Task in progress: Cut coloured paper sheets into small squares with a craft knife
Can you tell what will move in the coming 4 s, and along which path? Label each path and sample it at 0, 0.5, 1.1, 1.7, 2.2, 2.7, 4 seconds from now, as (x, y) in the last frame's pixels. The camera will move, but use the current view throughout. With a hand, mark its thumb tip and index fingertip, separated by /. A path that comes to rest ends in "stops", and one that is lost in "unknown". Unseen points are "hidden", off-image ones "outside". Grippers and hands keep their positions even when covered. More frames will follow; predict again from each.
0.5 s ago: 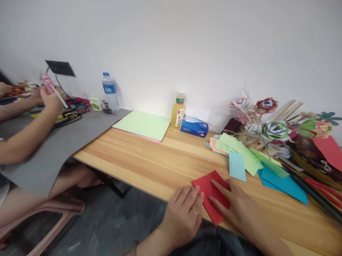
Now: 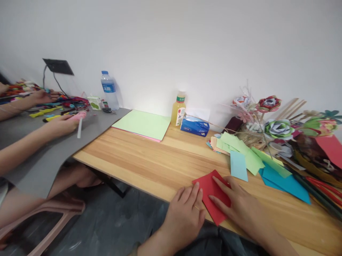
folded red paper: (213, 196) (216, 198) (275, 252) outside outside outside (257, 192)
left hand: (205, 209)/(202, 189) (201, 192)/(198, 185) (264, 216)/(251, 211) (273, 223)/(271, 224) (280, 236)/(280, 240) (286, 250)/outside (228, 187)/(228, 191)
right hand: (214, 195)/(212, 177) (216, 196)/(217, 177) (284, 222)/(263, 222) (295, 227)/(271, 227) (313, 251)/(286, 244) outside (297, 213)/(281, 209)

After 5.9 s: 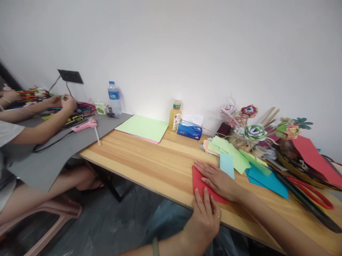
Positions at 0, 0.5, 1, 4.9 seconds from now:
folded red paper: (206, 183) (206, 185) (209, 185) outside
left hand: (216, 210)/(212, 198) (215, 210)/(213, 199) (215, 211)/(213, 199) (259, 230)/(261, 232)
right hand: (201, 180)/(193, 166) (214, 189)/(206, 172) (214, 183)/(211, 166) unknown

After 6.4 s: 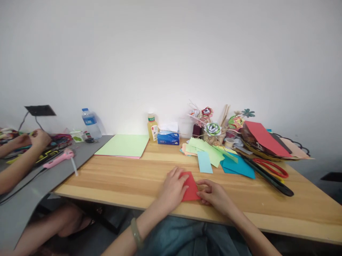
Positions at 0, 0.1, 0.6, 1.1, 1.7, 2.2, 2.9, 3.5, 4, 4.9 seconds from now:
folded red paper: (185, 186) (184, 187) (183, 187) (183, 188) (176, 186) (174, 182) (177, 182) stops
dark green craft knife: (270, 178) (270, 178) (270, 178) (270, 178) (268, 173) (267, 170) (229, 215) (215, 213) stops
left hand: (186, 183)/(189, 175) (186, 190)/(187, 179) (187, 193)/(186, 178) (188, 192)/(178, 175) (177, 178)/(185, 180) (194, 190)/(187, 168) (184, 173)/(184, 165) (185, 179)/(184, 167) stops
right hand: (197, 192)/(195, 186) (197, 193)/(195, 186) (192, 184)/(182, 174) (192, 185)/(184, 175) unknown

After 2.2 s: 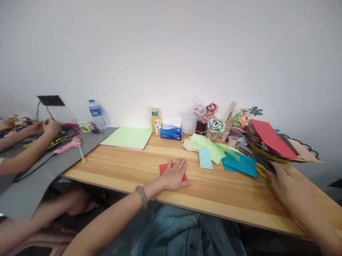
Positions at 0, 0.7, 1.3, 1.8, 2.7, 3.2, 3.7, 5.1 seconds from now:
dark green craft knife: (270, 169) (226, 208) (212, 205) (212, 204) (211, 203) (206, 201) (205, 199) (200, 189)
left hand: (193, 183)/(188, 163) (184, 166)/(185, 159) (185, 172)/(185, 161) (185, 172)/(185, 161) (185, 172)/(185, 161) stops
right hand: (270, 169)/(271, 162) (228, 213)/(218, 192) (219, 214)/(203, 192) (220, 215)/(204, 193) (218, 213)/(203, 190) (214, 211)/(204, 193) (212, 206)/(202, 188) (203, 194)/(196, 178)

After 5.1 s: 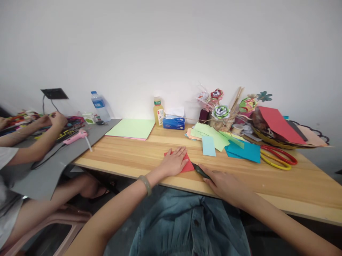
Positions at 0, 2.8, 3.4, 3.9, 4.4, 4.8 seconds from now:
dark green craft knife: (203, 174) hidden (208, 178) (206, 178) (202, 180) (202, 180)

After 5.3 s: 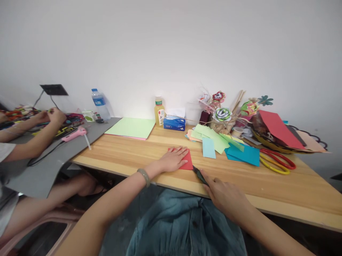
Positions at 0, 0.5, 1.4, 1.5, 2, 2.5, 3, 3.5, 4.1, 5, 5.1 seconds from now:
dark green craft knife: (201, 176) (197, 163) (213, 175) (211, 179) (203, 181) (202, 181) (203, 182) (202, 182) (203, 184) (201, 181) (202, 181)
left hand: (188, 161)/(189, 150) (188, 161)/(188, 149) (188, 164)/(185, 158) (187, 163)/(185, 158) (188, 165)/(185, 158) (187, 166)/(185, 158) (188, 152)/(188, 151) (185, 162)/(191, 156) (194, 171)/(199, 168) (183, 153)/(181, 149) (187, 155)/(184, 147)
right hand: (207, 185)/(202, 170) (199, 168)/(198, 157) (215, 179)/(210, 165) (215, 186)/(208, 170) (209, 190)/(202, 173) stops

